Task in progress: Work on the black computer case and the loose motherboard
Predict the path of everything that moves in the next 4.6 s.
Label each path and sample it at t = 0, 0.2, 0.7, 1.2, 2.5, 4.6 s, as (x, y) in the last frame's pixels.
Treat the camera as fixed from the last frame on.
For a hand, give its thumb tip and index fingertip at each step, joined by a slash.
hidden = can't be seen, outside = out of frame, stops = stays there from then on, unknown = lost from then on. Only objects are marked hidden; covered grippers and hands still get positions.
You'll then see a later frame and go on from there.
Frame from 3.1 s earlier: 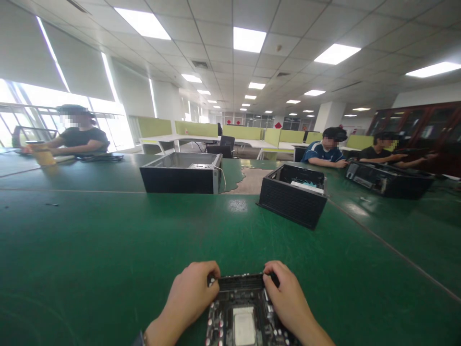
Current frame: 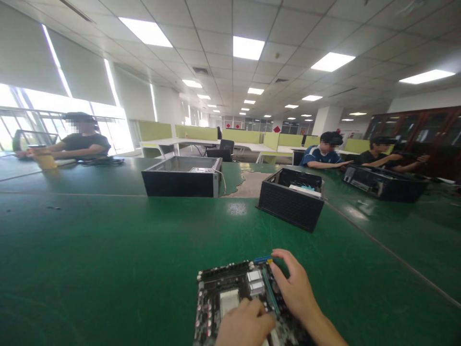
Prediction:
loose motherboard: (241, 303) (209, 275) (117, 244) stops
black computer case with teal fan: (291, 197) (291, 197) (291, 197) (291, 197) hidden (276, 279)
left hand: (271, 342)/(271, 335) (237, 290)/(237, 283) (121, 260)/(112, 249) (143, 256)/(130, 245) (154, 248)/(147, 240) (266, 281)/(263, 268)
right hand: (276, 265)/(272, 256) (281, 261)/(278, 253) (281, 262)/(278, 255) (289, 256)/(287, 249) unknown

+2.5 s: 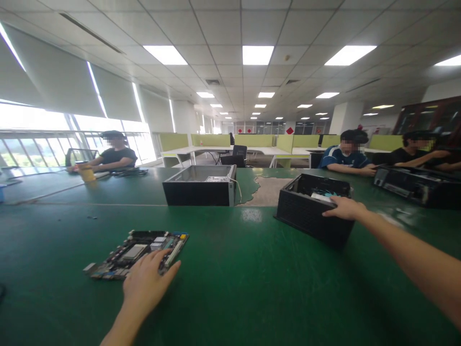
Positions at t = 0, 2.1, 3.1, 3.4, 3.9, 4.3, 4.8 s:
left hand: (175, 261)/(168, 252) (296, 312)/(290, 294) (278, 302)/(282, 293) (275, 302)/(280, 295) (275, 304)/(277, 297) (277, 311)/(278, 300) (281, 311)/(281, 301)

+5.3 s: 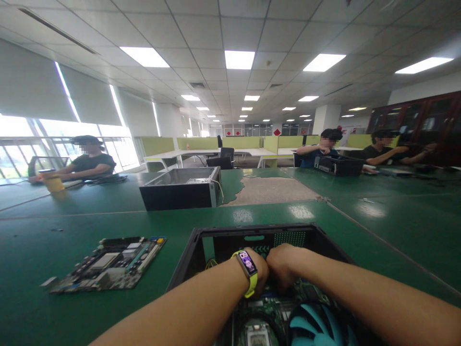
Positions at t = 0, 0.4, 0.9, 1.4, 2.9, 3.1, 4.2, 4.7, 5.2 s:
black computer case with teal fan: (272, 301) (272, 301) (272, 301) (272, 301) (272, 301) (272, 301) hidden (282, 272) (279, 246)

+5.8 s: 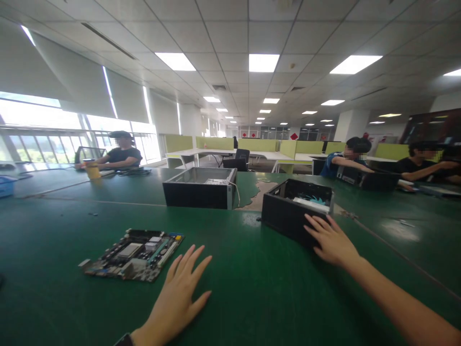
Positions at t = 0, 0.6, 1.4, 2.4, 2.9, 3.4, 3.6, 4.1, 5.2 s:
loose motherboard: (135, 255) (135, 255) (134, 258) (237, 328) outside outside stops
black computer case with teal fan: (297, 211) (305, 197) stops
left hand: (203, 292)/(211, 260) (160, 267)/(156, 259) (149, 267)/(150, 265) outside unknown
right hand: (317, 247)/(309, 234) (284, 298)/(281, 299) (277, 325)/(278, 341) (282, 311)/(278, 317) (283, 337)/(279, 332) (297, 343)/(283, 330) (297, 338)/(288, 330) (294, 339)/(288, 337) (296, 343)/(287, 336)

